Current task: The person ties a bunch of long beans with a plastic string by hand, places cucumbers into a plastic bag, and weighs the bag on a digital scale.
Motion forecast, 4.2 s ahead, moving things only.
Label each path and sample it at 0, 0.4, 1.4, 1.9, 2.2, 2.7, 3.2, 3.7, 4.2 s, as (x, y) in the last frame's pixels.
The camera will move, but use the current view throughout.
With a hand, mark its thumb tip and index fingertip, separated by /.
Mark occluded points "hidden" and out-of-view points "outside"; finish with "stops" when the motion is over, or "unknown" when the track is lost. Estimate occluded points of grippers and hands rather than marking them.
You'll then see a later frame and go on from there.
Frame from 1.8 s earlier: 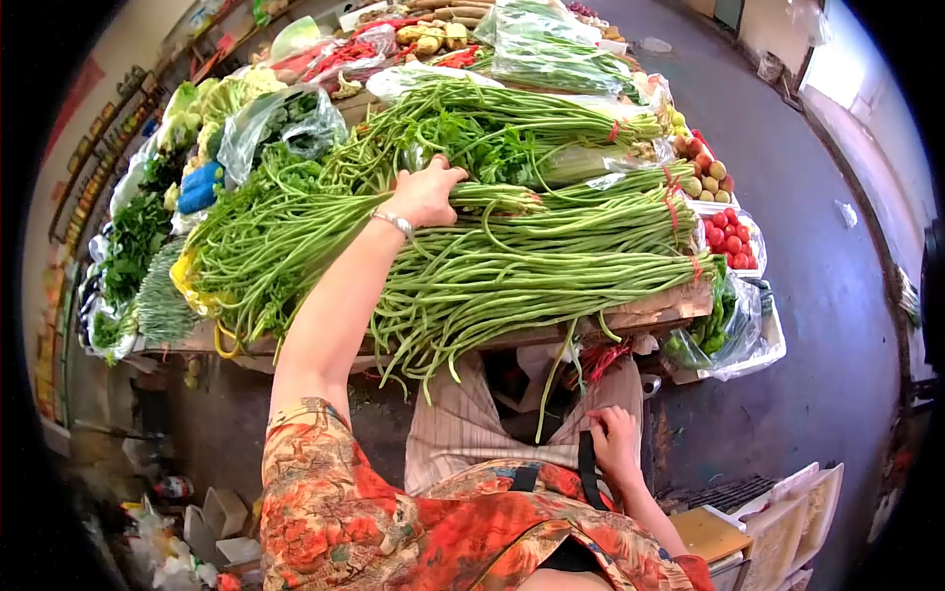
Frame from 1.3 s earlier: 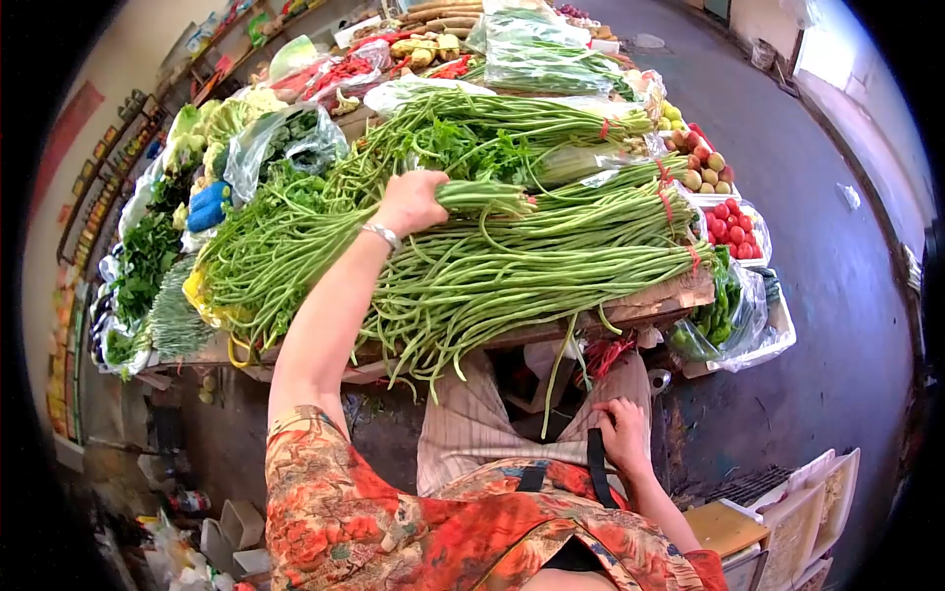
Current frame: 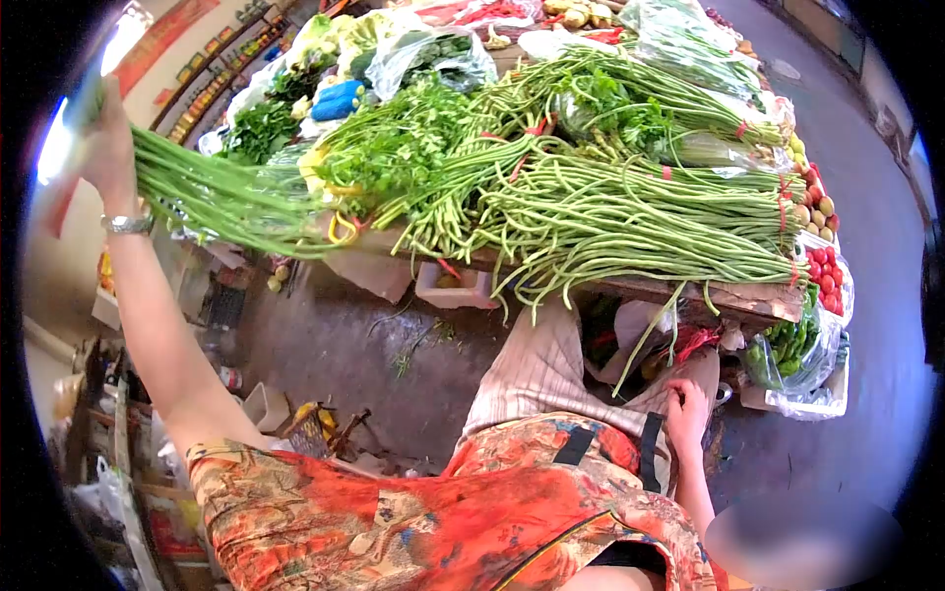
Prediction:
bunch of green long beans: (199, 189) (282, 289) (664, 424) (684, 420) (686, 418) (688, 408) (683, 410) (681, 414) (686, 386)
left hand: (112, 80)/(103, 74) (274, 197)/(280, 165) (701, 443)/(712, 423) (727, 412)/(730, 407) (723, 406)/(731, 399) (720, 391)/(725, 380) (717, 385)/(720, 374) (716, 395)/(723, 383) (714, 357)/(720, 347)
right hand: (675, 395)/(673, 387) (674, 398)/(674, 389) (732, 370)/(737, 341) (773, 376)/(780, 354) (771, 375)/(779, 355) (806, 383)/(800, 366) (797, 375)/(785, 374) (770, 365)/(760, 351) (826, 384)/(810, 388)

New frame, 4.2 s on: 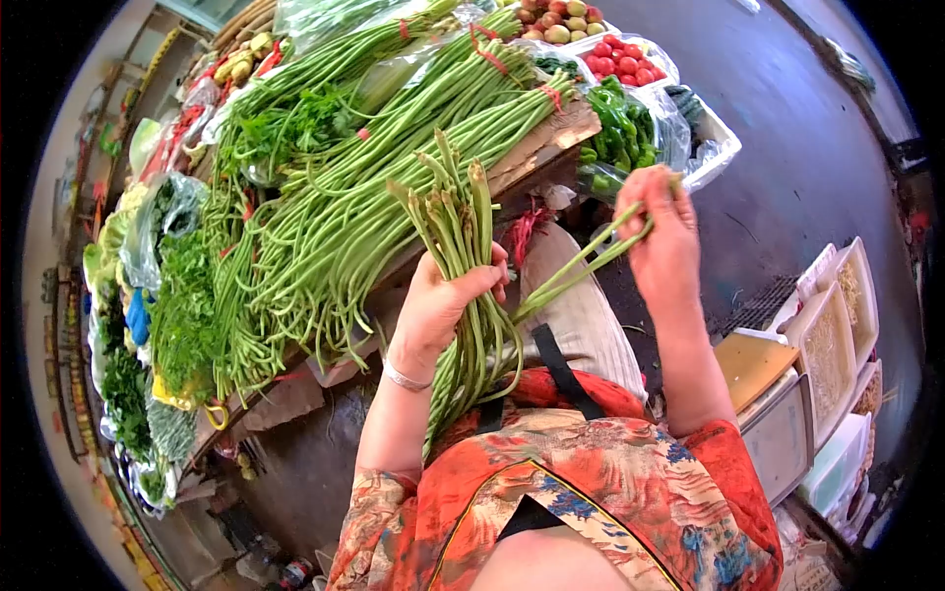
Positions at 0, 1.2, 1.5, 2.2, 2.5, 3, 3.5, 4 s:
bunch of green long beans: (475, 337) (508, 339) (506, 339) (511, 339) (513, 344) (507, 354) stops
left hand: (498, 270)/(500, 251) (522, 275)/(526, 265) (517, 278)/(527, 259) (531, 284)/(533, 274) (528, 283)/(525, 275) (524, 283)/(521, 257) (525, 282)/(521, 266) (526, 281)/(517, 267)
right hand: (661, 173)/(644, 196) (571, 201)/(555, 219) (596, 196)/(573, 210) (559, 208)/(561, 206) (573, 211)/(572, 219) (555, 224)/(549, 229) (566, 223)/(553, 231) (566, 221)/(537, 220)

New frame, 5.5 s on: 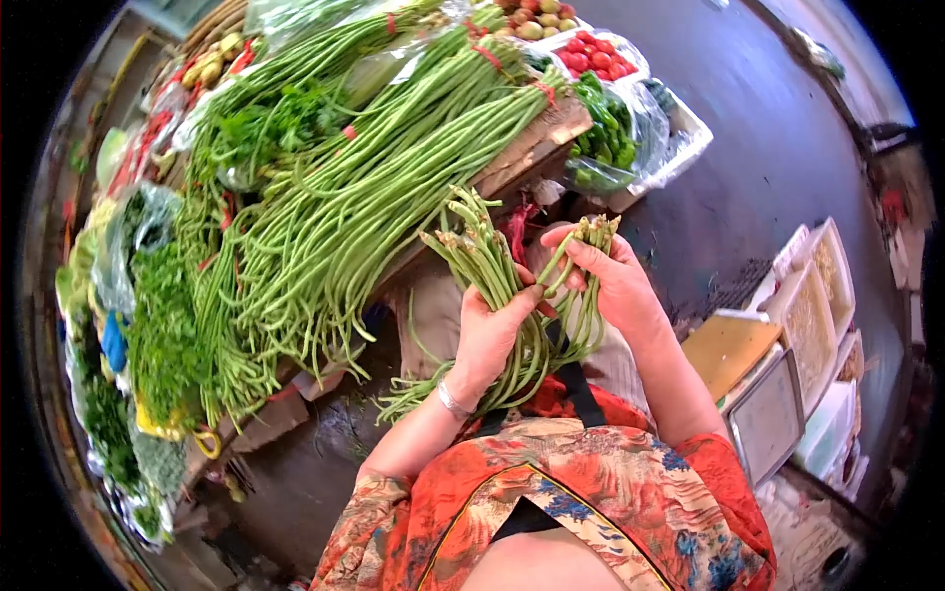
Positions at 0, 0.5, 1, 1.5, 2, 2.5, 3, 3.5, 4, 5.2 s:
bunch of green long beans: (529, 352) (565, 361) (600, 360) (637, 355) (646, 383) (655, 377) (682, 343) (660, 369) (591, 377) (606, 388)
left hand: (536, 287)/(531, 278) (579, 303)/(576, 287) (613, 308)/(611, 292) (675, 306)/(668, 299) (677, 327)/(678, 311) (683, 331)/(681, 313) (702, 297)/(696, 287) (696, 326)/(694, 315) (623, 300)/(624, 293) (622, 344)/(639, 319)
right hand: (572, 244)/(551, 236) (624, 272)/(600, 263) (677, 265)/(657, 282) (727, 262)/(722, 254) (703, 296)/(704, 288) (711, 298)/(704, 292) (731, 271)/(721, 269) (712, 300)/(710, 287) (728, 306)/(707, 313) (696, 278)/(683, 262)

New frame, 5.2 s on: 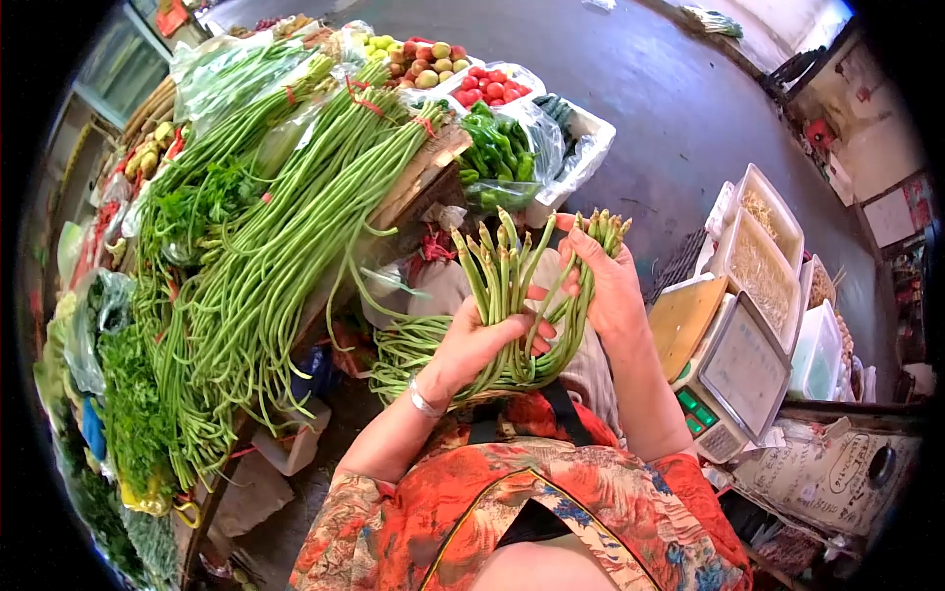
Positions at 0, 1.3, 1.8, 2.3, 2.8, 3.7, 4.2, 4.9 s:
left hand: (526, 318)/(540, 292) (540, 316)/(548, 310) (541, 317)/(546, 313) (542, 321)/(544, 320) (529, 302)/(532, 289) (524, 291)/(522, 283) (530, 298)/(530, 292) (539, 311)/(542, 304)
right hand: (577, 232)/(564, 224) (584, 244)/(581, 241) (552, 266)/(551, 260) (553, 269)/(556, 256) (552, 268)/(550, 260) (551, 265)/(552, 263) (558, 266)/(554, 251) (574, 252)/(562, 246)

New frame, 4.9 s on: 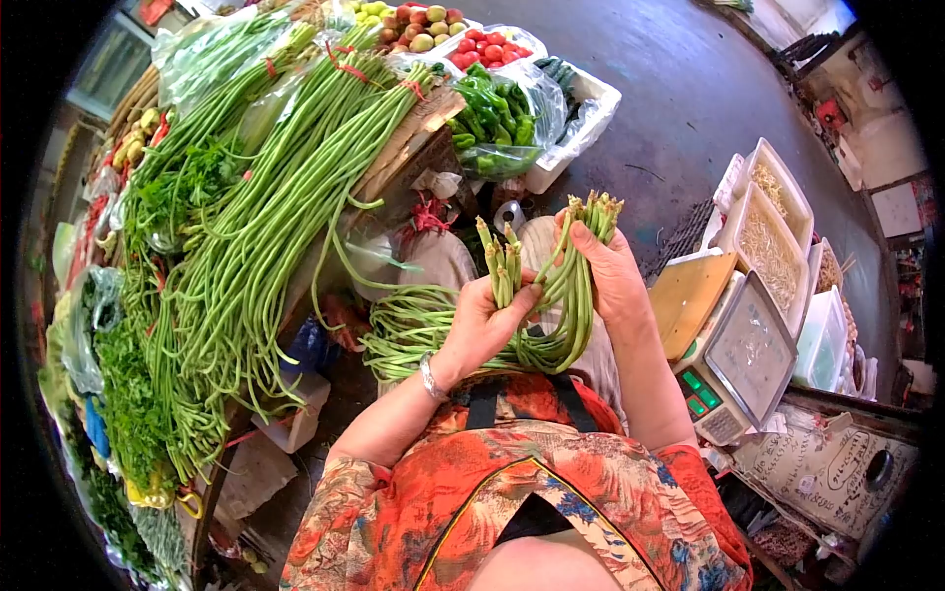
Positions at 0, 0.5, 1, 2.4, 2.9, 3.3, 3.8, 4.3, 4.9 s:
left hand: (537, 290)/(541, 282) (534, 286)/(541, 283) (537, 292)/(543, 296) (523, 259)/(534, 264) (540, 285)/(549, 290) (541, 285)/(544, 270) (538, 282)/(544, 275) (531, 269)/(535, 263) (524, 269)/(534, 262)
right hand: (577, 226)/(563, 218) (566, 243)/(563, 232) (545, 252)/(550, 233) (566, 237)/(561, 234) (538, 256)/(538, 231) (549, 249)/(552, 239) (556, 246)/(553, 235) (532, 261)/(540, 242) (543, 245)/(547, 235)

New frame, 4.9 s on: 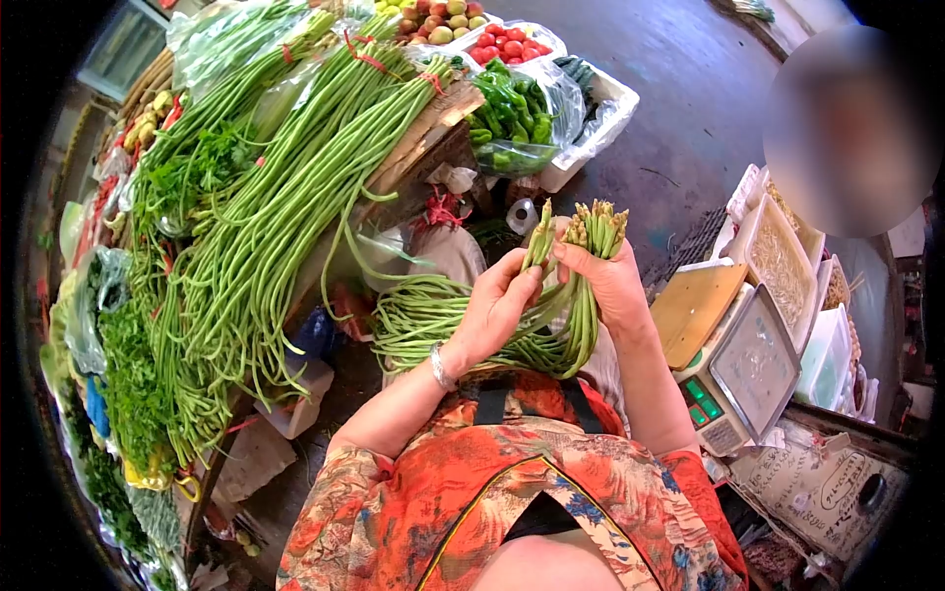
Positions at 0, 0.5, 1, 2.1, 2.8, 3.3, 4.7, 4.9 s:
bunch of green long beans: (537, 349) (541, 350) (547, 349) (538, 285) (789, 45) (728, 176) (516, 331) (509, 327)
left hand: (538, 271)/(548, 264) (540, 268)/(546, 281) (556, 286)/(559, 298) (539, 278)/(538, 251) (437, 288)/(435, 263) (425, 276)/(423, 254) (572, 351)/(582, 316) (566, 346)/(572, 336)
right hand: (558, 249)/(563, 238) (569, 245)/(574, 235) (569, 263)/(564, 232) (610, 217)/(613, 201) unknown

